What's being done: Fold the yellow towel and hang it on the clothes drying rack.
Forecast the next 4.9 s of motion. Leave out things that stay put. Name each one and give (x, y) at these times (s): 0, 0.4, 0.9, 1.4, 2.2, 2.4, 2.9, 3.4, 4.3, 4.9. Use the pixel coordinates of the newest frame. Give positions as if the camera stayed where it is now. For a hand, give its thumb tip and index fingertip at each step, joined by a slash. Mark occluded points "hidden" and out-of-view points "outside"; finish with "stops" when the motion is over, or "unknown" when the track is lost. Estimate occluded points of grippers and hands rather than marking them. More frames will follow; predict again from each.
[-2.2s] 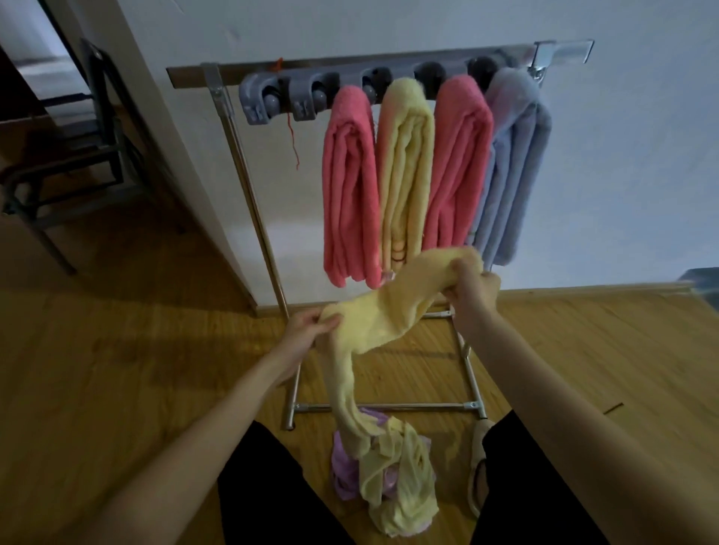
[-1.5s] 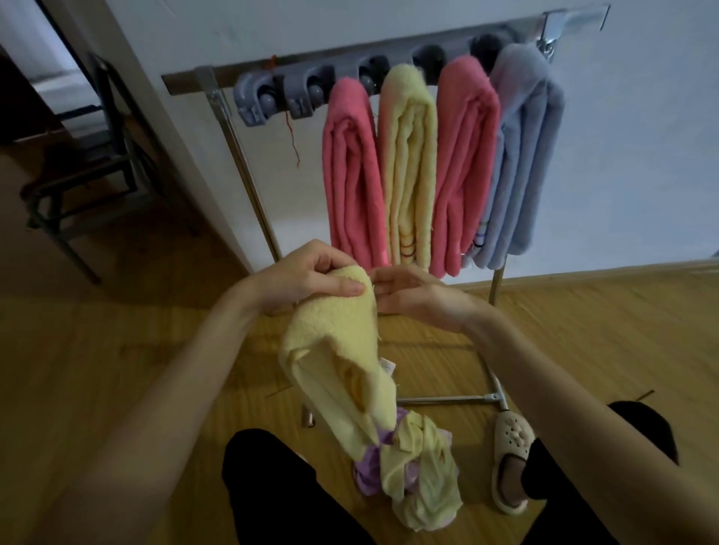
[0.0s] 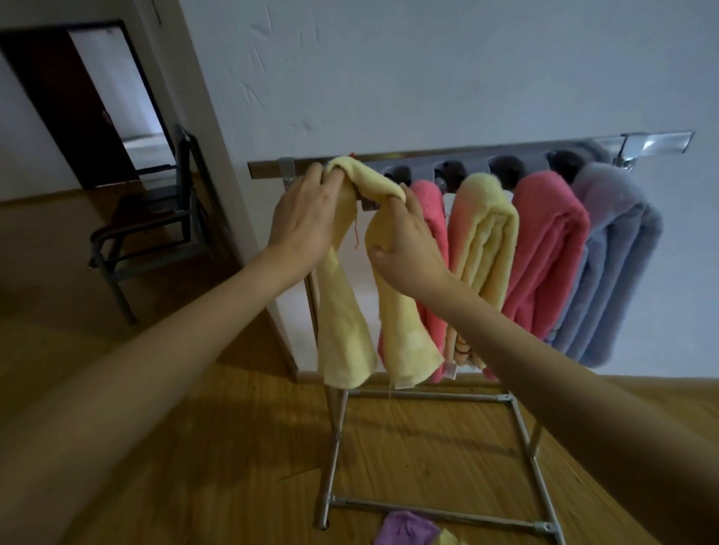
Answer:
yellow towel: (365, 182) (370, 178) (368, 271) (367, 279) (353, 291) (359, 293) (385, 294) stops
yellow towel: (447, 538) (447, 538) (447, 538) (447, 538) (447, 538) (447, 538) (447, 538) (442, 535) (441, 540) (443, 501)
left hand: (324, 200)/(337, 167) (334, 206)/(347, 174) (345, 258)/(362, 236) (371, 306)/(348, 280) (353, 339)/(353, 327) (356, 369)/(358, 348) (388, 484)/(387, 456) (423, 543)/(421, 543) outside (409, 495)/(411, 500)
right hand: (380, 245)/(379, 200) (364, 244)/(379, 191) (376, 264)/(373, 223) (385, 276)/(386, 278) (372, 318)/(368, 316) (376, 339)/(372, 337) (439, 488)/(440, 478) outside outside/(437, 533) (451, 533)/(452, 523)

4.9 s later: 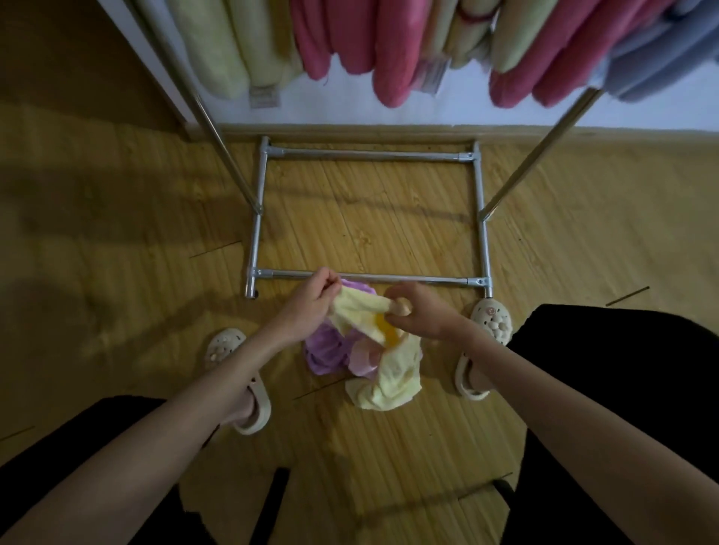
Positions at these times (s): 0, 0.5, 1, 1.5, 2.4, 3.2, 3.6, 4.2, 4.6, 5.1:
left hand: (338, 284)/(340, 289) (389, 250)/(395, 258) (482, 405)/(344, 350) unknown
right hand: (388, 316)/(391, 305) (428, 355)/(406, 338) (481, 286)/(531, 383) unknown

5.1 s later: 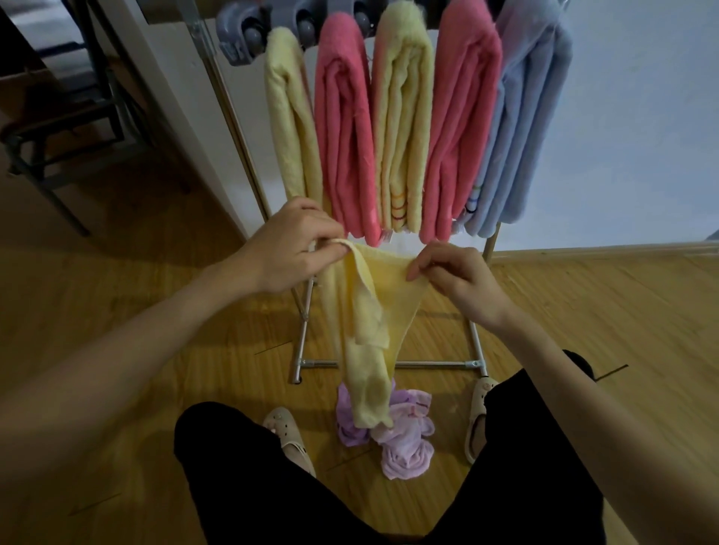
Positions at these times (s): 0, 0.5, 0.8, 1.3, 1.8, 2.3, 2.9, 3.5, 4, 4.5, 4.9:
yellow towel: (368, 320) (352, 321) (354, 324) (370, 321) (370, 295) (378, 311) (392, 328) (368, 318) (358, 325) (370, 321) (372, 317)
left hand: (351, 241)/(332, 253) (351, 220)/(328, 239) (350, 226)/(343, 238) (314, 261)/(307, 265) (319, 232)/(309, 228) (344, 294)/(364, 282) (355, 310)/(356, 310) (381, 253)/(380, 247) (374, 247)/(361, 234) (362, 282)/(358, 253) (356, 241)/(350, 236)
right hand: (429, 273)/(409, 278) (364, 312)/(367, 287) (363, 302)/(367, 292) (420, 251)/(427, 260) (429, 212)/(424, 208) (423, 215)/(424, 209) (406, 218)/(407, 214) (381, 227)/(382, 223) (379, 251)/(364, 227) (393, 250)/(374, 237) (394, 243)/(381, 230)

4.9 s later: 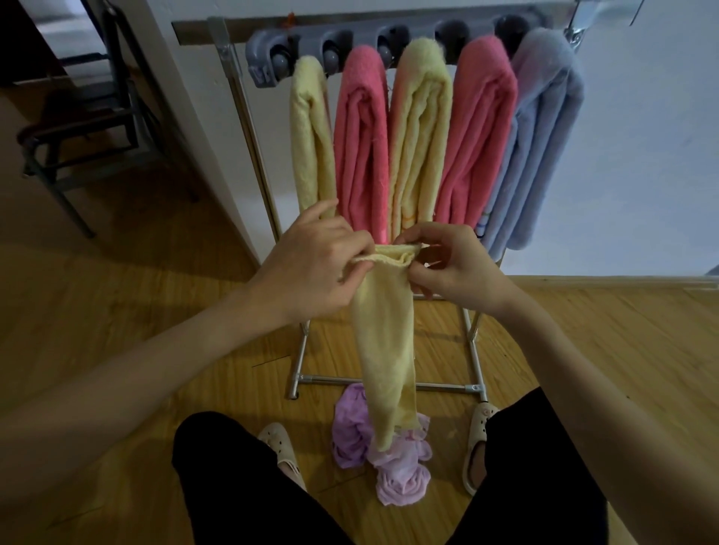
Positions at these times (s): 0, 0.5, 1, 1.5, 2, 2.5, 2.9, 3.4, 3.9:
yellow towel: (384, 337) (360, 337) (352, 333) (354, 315) (383, 340) (347, 330) (342, 313) (301, 229) (267, 16)
left hand: (372, 261)/(366, 256) (356, 238)/(341, 232) (352, 244)/(333, 232) (361, 381)/(350, 355) (354, 340)/(347, 347) (381, 295)/(375, 302) (304, 293)/(328, 269) (260, 235)/(280, 236) (237, 76)/(228, 28)
right hand: (408, 266)/(396, 251) (384, 231)/(370, 233) (360, 238)/(361, 240) (364, 214)/(353, 219) (463, 274)/(460, 277) (379, 353)/(356, 312) (382, 297)/(375, 283) (344, 207)/(325, 213) (330, 49)/(320, 39)

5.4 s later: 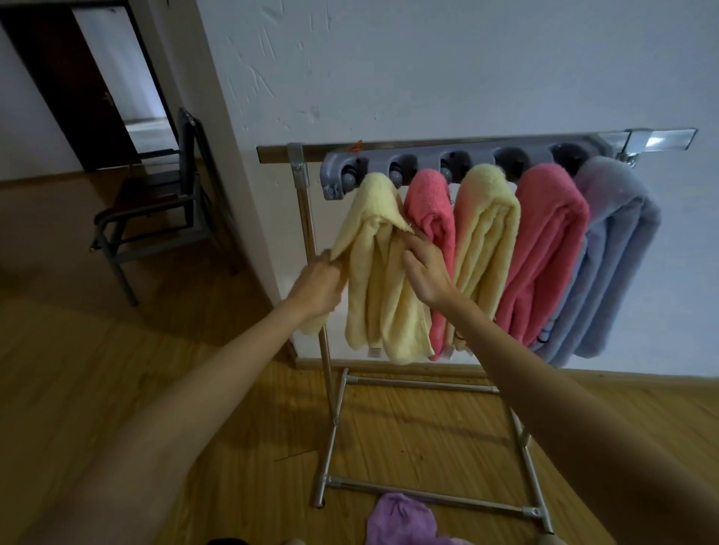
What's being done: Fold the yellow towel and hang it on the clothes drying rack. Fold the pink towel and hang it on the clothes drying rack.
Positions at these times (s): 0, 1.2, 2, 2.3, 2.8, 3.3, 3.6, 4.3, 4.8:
yellow towel: (376, 208) (378, 205) (371, 207) (378, 212) (400, 264) stops
light pink striped towel: outside outside outside outside outside outside (430, 518) (428, 521) (439, 525)
left hand: (342, 282)/(346, 267) (359, 273)/(351, 270) (333, 272)/(330, 268) (371, 285)/(363, 278) (370, 422)/(368, 398) (395, 541)/(392, 536) outside outside outside
right hand: (407, 252)/(402, 262) (395, 278)/(417, 254) (402, 290)/(399, 296) (393, 299)/(390, 305) (424, 413)/(423, 403) outside/(450, 533) outside outside/(445, 543) outside

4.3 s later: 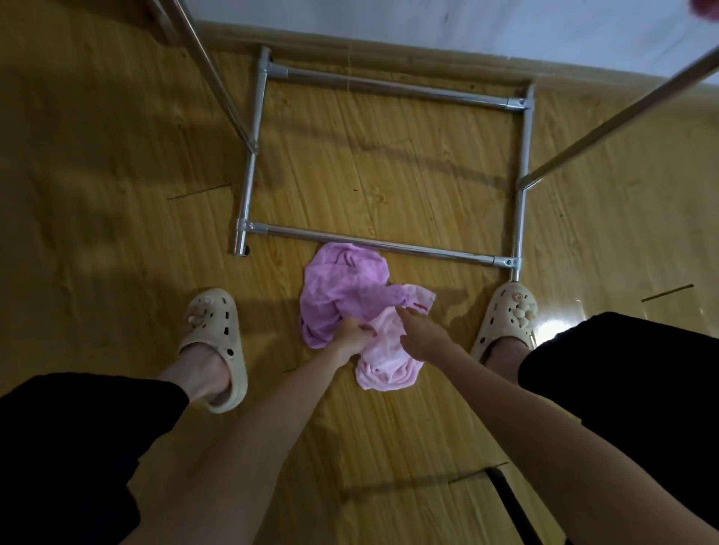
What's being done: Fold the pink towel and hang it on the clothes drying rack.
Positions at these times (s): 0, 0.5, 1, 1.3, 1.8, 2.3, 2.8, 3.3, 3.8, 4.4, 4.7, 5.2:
light pink striped towel: (390, 348) (399, 344) (405, 366) (453, 533) hidden hidden hidden hidden hidden hidden hidden hidden
left hand: (374, 333)/(371, 340) (381, 334)/(359, 323) (391, 347)/(388, 342) (388, 375)/(393, 354) unknown
right hand: (405, 332)/(399, 303) (417, 331)/(409, 303) (418, 349)/(404, 311) (435, 354)/(431, 343) (604, 432)/(613, 455) unknown

